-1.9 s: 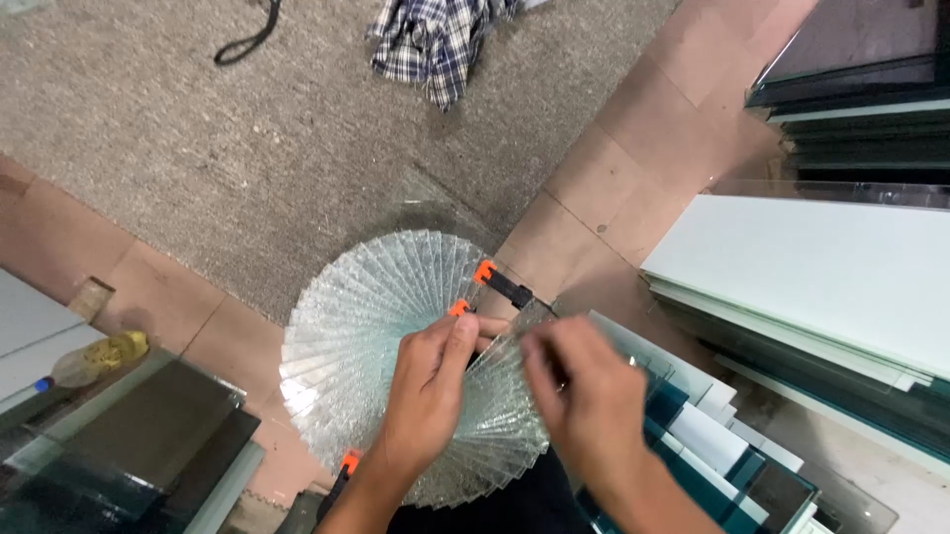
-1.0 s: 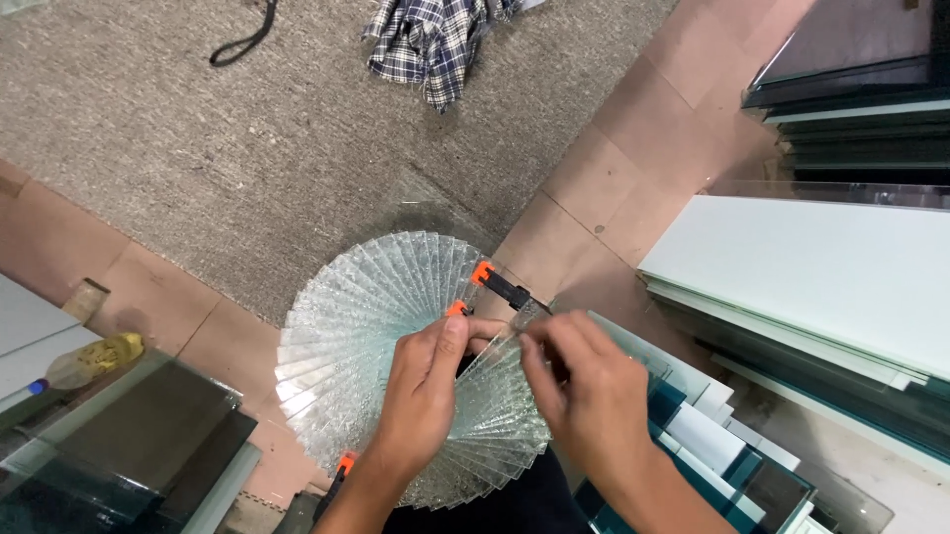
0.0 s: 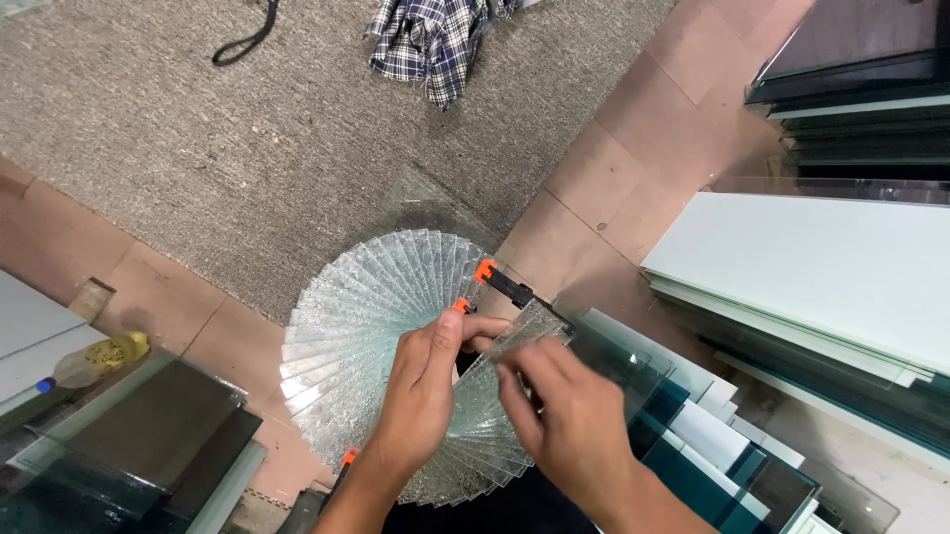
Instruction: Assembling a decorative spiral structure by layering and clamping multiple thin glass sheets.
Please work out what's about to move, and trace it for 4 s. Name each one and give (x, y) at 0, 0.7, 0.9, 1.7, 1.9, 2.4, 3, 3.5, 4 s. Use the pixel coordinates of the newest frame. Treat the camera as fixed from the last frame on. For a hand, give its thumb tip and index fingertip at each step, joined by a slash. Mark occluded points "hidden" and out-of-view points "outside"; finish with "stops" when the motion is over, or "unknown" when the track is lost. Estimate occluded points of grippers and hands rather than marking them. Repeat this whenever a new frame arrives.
thin pointed metal blade: hidden hidden hidden (639, 322) (636, 329) (603, 356) (553, 324) hidden hidden
left hand: (452, 310)/(511, 322) (445, 309)/(512, 326) (445, 307)/(514, 321) (549, 286)/(532, 318) (526, 263)/(521, 298) (553, 306)/(535, 330) (525, 319)/(521, 341) (500, 346)/(517, 345) (494, 344)/(513, 338)
right hand: (505, 372)/(502, 372) (550, 320)/(558, 329) (538, 323)/(539, 331) (649, 288)/(647, 304) (646, 298)/(644, 313) (611, 321)/(609, 336) (558, 328)/(564, 334) (533, 351)/(534, 351) (534, 347)/(539, 355)

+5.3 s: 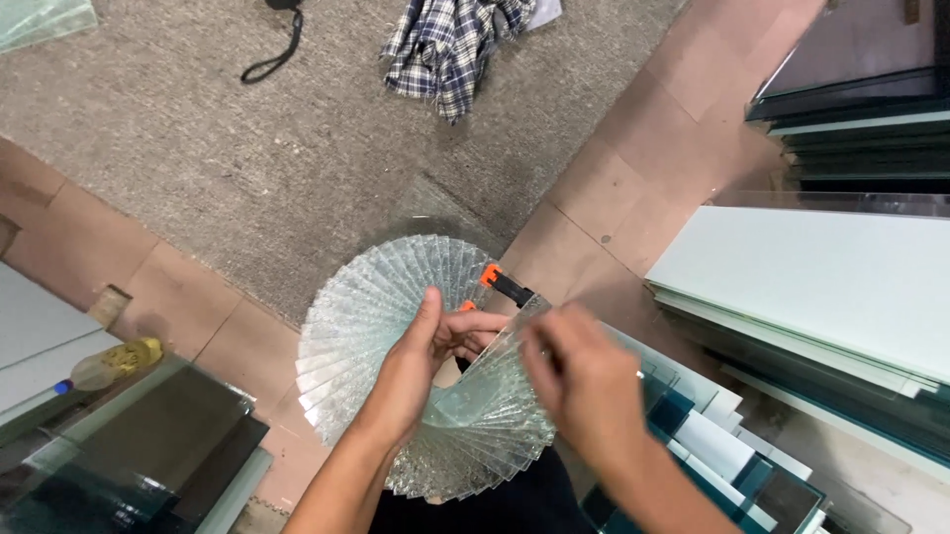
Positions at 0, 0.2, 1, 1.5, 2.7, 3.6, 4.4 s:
thin pointed metal blade: hidden hidden hidden hidden (475, 432) (464, 438) (456, 449)
left hand: (433, 290)/(510, 322) (429, 287)/(507, 322) (436, 287)/(512, 322) (424, 280)/(513, 327) (436, 405)/(452, 388) (449, 409)/(449, 388) (451, 412)/(448, 390)
right hand: (523, 342)/(524, 344) (524, 349)/(522, 356) (526, 346)/(528, 351) (459, 410)/(465, 410) (484, 406)/(491, 426) (480, 397)/(484, 416) (472, 410)/(478, 434)

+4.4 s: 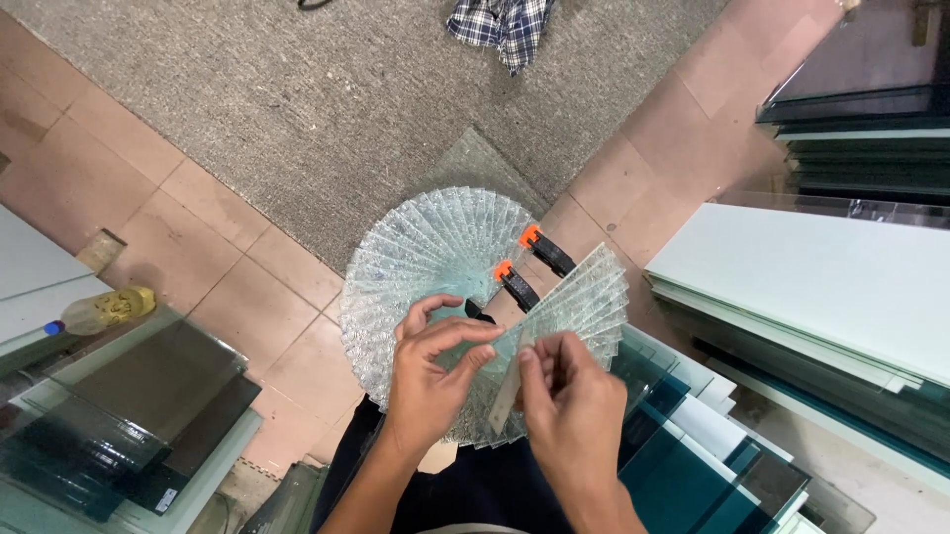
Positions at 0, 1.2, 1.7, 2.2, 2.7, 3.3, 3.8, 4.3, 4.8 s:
thin pointed metal blade: (508, 387) (504, 382) (499, 379) (564, 348) (579, 357) (596, 357) (589, 374) (560, 355) (546, 338)
left hand: (501, 353)/(498, 332) (500, 350)/(497, 328) (498, 351)/(496, 325) (522, 362)/(507, 331) (513, 333)/(503, 341) (156, 274)/(204, 264) (517, 357)/(513, 317) (505, 333)/(507, 336) (316, 310)/(315, 326)
right hand: (525, 351)/(529, 375) (524, 337)/(536, 363) (519, 337)/(523, 361) (582, 321)/(577, 333) (598, 327)/(595, 340) (614, 329)/(611, 343) (593, 337)/(590, 362) (564, 333)/(564, 348) (554, 340)/(551, 340)

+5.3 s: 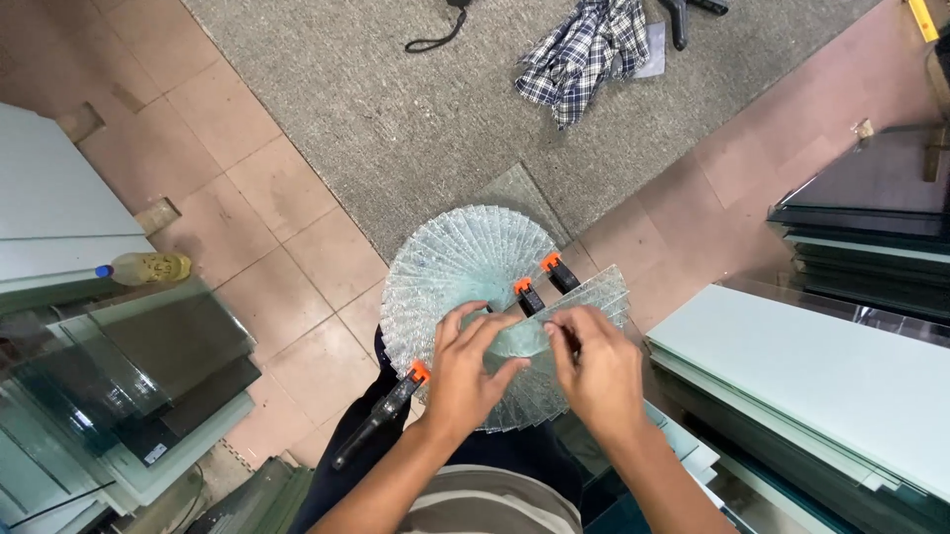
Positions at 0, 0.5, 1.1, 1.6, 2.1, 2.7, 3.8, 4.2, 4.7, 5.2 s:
right hand: (550, 330)/(552, 329) (547, 335)/(541, 337) (540, 340)/(535, 340) (533, 343)/(530, 342) (540, 340)/(535, 342) (537, 336)/(538, 339) (538, 339)/(537, 338) (547, 341)/(545, 339) (543, 336)/(542, 336) (537, 346)/(534, 346)

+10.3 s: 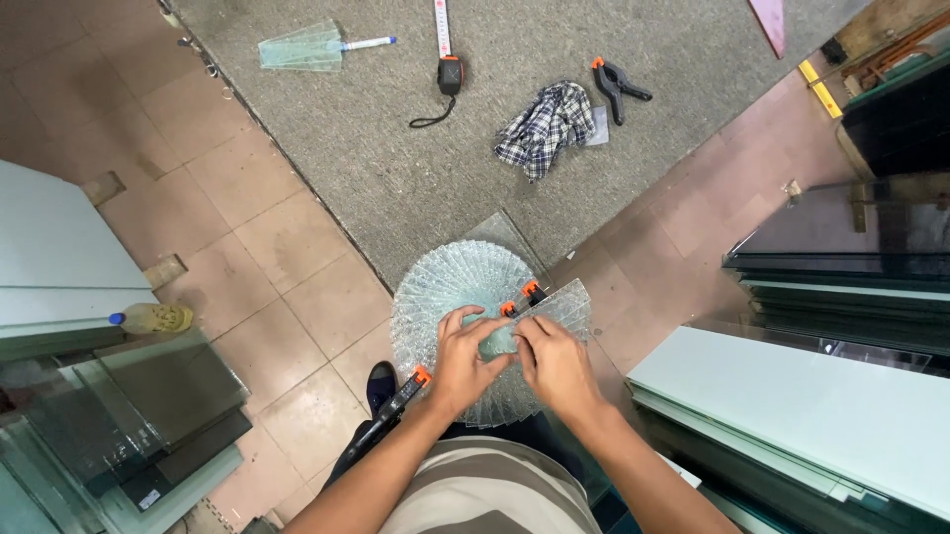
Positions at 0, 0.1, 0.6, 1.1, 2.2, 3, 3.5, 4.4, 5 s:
right hand: (524, 337)/(520, 338) (526, 332)/(525, 335) (523, 340)/(526, 345) (522, 339)/(523, 341) (522, 339)/(521, 343) (512, 343)/(510, 345) (518, 341)/(517, 342) (515, 339)/(515, 341) (563, 320)/(561, 322)

